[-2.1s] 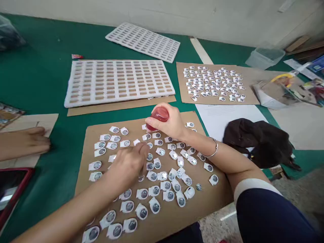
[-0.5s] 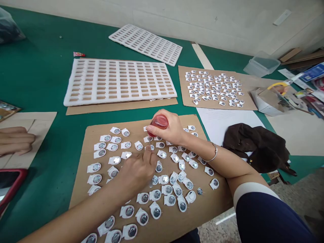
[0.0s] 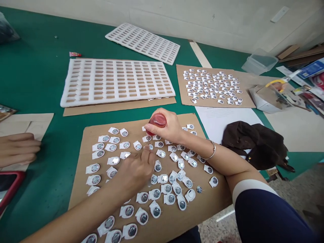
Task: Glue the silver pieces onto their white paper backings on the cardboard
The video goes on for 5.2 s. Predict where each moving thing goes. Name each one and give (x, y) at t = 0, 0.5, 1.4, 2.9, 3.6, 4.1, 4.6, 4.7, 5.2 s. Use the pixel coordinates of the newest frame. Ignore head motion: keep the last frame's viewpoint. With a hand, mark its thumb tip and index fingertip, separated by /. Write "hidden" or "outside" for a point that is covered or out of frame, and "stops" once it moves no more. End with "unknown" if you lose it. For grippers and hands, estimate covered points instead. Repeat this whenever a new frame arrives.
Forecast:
red glue squeeze bottle: (157, 122) (158, 121) (157, 124) (169, 131) (169, 133) stops
metal tweezers: (150, 162) (149, 163) (146, 161) (129, 147) stops
left hand: (145, 156)/(149, 158) (145, 155)/(150, 157) (144, 155)/(149, 155) (143, 145)/(144, 145) stops
right hand: (143, 127)/(152, 122) (145, 126)/(152, 121) (143, 130)/(152, 123) (157, 137)/(164, 128) (157, 140)/(164, 131) stops

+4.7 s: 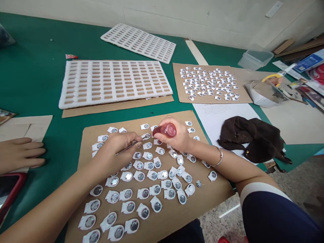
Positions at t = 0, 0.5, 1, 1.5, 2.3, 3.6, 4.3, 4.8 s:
red glue squeeze bottle: (166, 131) (166, 132) (166, 132) (165, 133) (164, 134) (182, 111) (169, 111) (165, 116)
metal tweezers: (130, 146) (130, 146) (129, 146) (129, 146) (129, 145) (118, 147) (131, 165) (134, 167)
left hand: (141, 142)/(143, 144) (141, 142)/(142, 144) (141, 142)/(144, 144) (141, 142)/(143, 145) (139, 143)/(142, 144) (136, 143)/(135, 141) (140, 160)/(146, 155) (142, 161)/(148, 157)
right hand: (154, 137)/(161, 128) (154, 139)/(161, 129) (154, 139)/(161, 130) (153, 140)/(160, 131) (153, 140)/(159, 131) (184, 103)/(180, 103) (168, 97)/(162, 107) (159, 108)/(160, 114)

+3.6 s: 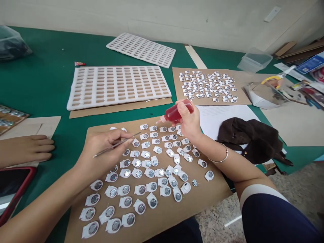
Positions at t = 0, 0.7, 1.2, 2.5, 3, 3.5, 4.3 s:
red glue squeeze bottle: (177, 111) (164, 112) (161, 116) (150, 131) (150, 131) (152, 129) (152, 128)
metal tweezers: (117, 144) (129, 161) (131, 163) (148, 169) stops
left hand: (134, 141)/(134, 139) (138, 157)/(143, 152) (139, 158)/(145, 155) (140, 167)/(149, 160) (139, 167)/(150, 160) (141, 165)/(149, 163) (143, 164)/(150, 161)
right hand: (177, 104)/(175, 105) (163, 98)/(158, 109) (154, 108)/(156, 114) (136, 141)/(145, 135) (135, 140)/(145, 135) (137, 138)/(145, 132) (137, 136)/(145, 131)

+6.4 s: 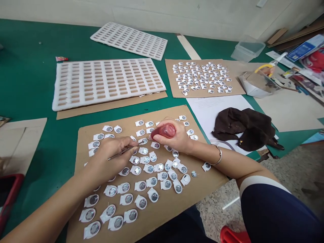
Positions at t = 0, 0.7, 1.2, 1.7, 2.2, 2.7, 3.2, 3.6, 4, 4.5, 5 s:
red glue squeeze bottle: (164, 132) (163, 133) (162, 135) (162, 135) (162, 136) (162, 136) (161, 137) (160, 137) (164, 126) (178, 112) (172, 122)
metal tweezers: (124, 151) (124, 151) (125, 151) (125, 151) (126, 151) (126, 151) (125, 151) (125, 151) (124, 149) (114, 166) (122, 169)
left hand: (138, 147)/(138, 149) (138, 147)/(139, 148) (138, 147)/(138, 149) (138, 147)/(138, 149) (138, 147)/(138, 150) (138, 147)/(139, 149) (137, 147)/(139, 149) (136, 147)/(138, 150) (137, 146)/(137, 147) (131, 157)/(132, 155) (134, 163)/(138, 162)
right hand: (153, 138)/(158, 130) (151, 141)/(156, 132) (151, 143)/(156, 134) (151, 143)/(156, 133) (151, 143)/(156, 134) (151, 143)/(156, 135) (150, 145)/(154, 136) (149, 145)/(153, 137) (156, 128)/(159, 122) (188, 95)/(171, 101) (169, 113)/(168, 113)

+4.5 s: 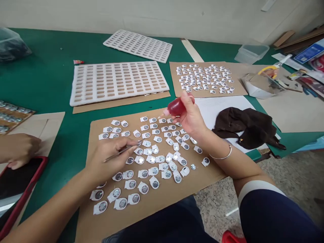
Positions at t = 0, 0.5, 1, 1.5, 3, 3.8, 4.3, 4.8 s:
red glue squeeze bottle: (178, 107) (172, 116) (161, 120) (154, 129) (153, 128) (154, 127) (156, 127) (157, 128)
metal tweezers: (120, 153) (128, 156) (135, 163) (145, 165) (145, 165) (144, 164) (143, 163) (137, 168)
left hand: (135, 146)/(137, 144) (138, 152)/(141, 151) (139, 157)/(145, 158) (139, 163)/(148, 161) (138, 162)/(147, 162) (139, 163)/(147, 163) (140, 163)/(150, 158) (138, 161)/(146, 159)
right hand: (187, 91)/(173, 98) (170, 106)/(170, 108) (146, 124)/(157, 118) (139, 137)/(149, 129) (140, 134)/(150, 128) (141, 133)/(151, 127) (142, 134)/(152, 127) (143, 136)/(152, 129)

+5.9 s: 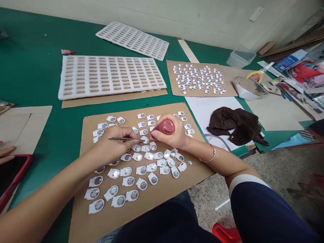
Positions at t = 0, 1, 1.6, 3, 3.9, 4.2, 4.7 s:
red glue squeeze bottle: (165, 128) (162, 131) (162, 133) (162, 132) (161, 133) (160, 133) (175, 106)
right hand: (151, 134)/(158, 126) (149, 139)/(156, 129) (148, 140)/(156, 131) (148, 140)/(156, 131) (147, 141)/(154, 132) (145, 141)/(153, 132) (177, 97)/(170, 98)

